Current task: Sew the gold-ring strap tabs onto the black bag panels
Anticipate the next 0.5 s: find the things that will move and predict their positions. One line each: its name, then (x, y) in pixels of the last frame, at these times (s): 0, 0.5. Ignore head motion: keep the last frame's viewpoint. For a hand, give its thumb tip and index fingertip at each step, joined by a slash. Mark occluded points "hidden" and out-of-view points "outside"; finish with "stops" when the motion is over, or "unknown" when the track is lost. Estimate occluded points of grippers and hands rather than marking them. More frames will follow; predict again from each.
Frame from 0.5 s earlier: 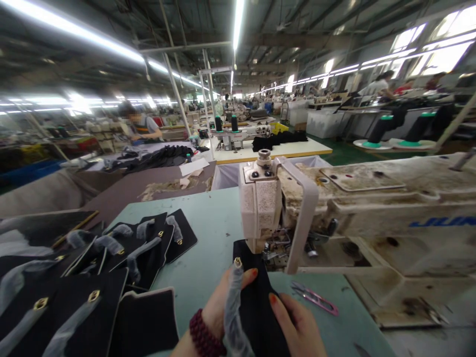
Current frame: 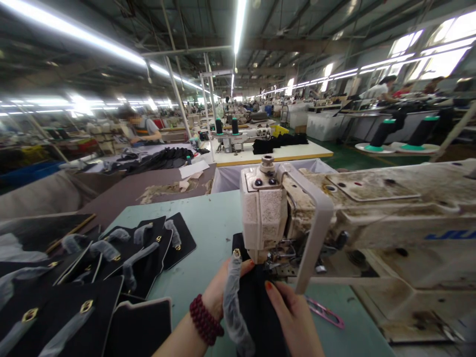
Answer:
left hand: (258, 259)/(267, 254) (250, 277)/(258, 271)

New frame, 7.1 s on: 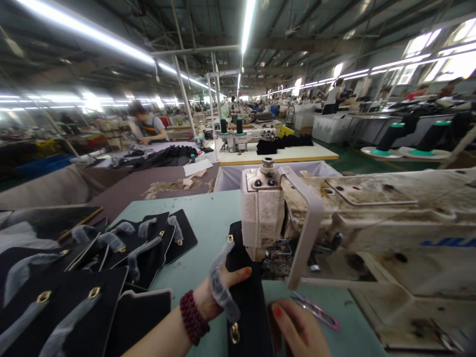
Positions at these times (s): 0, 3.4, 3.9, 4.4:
black bag panel with wrapped handle and gold rings: (244, 293) (259, 299) (255, 290) (250, 282)
left hand: (252, 273)/(255, 249) (255, 287)/(244, 263) unknown
right hand: (269, 305)/(265, 330) (280, 283)/(283, 304) (278, 282)/(287, 307) (270, 284)/(273, 308)

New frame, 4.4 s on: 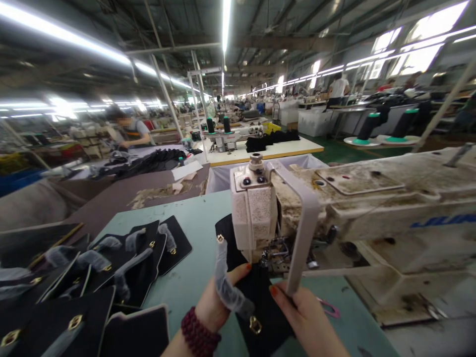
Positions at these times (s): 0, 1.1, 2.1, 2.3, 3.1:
black bag panel with wrapped handle and gold rings: (249, 286) (241, 287) (240, 280) (239, 274) (231, 256)
left hand: (252, 260)/(251, 243) (253, 311)/(261, 324) (256, 297)/(251, 316) (256, 290)/(250, 306) (250, 269)/(251, 284)
right hand: (270, 284)/(275, 309) (269, 318)/(260, 334) (267, 304)/(265, 336) (264, 295)/(261, 323) (261, 273)/(252, 293)

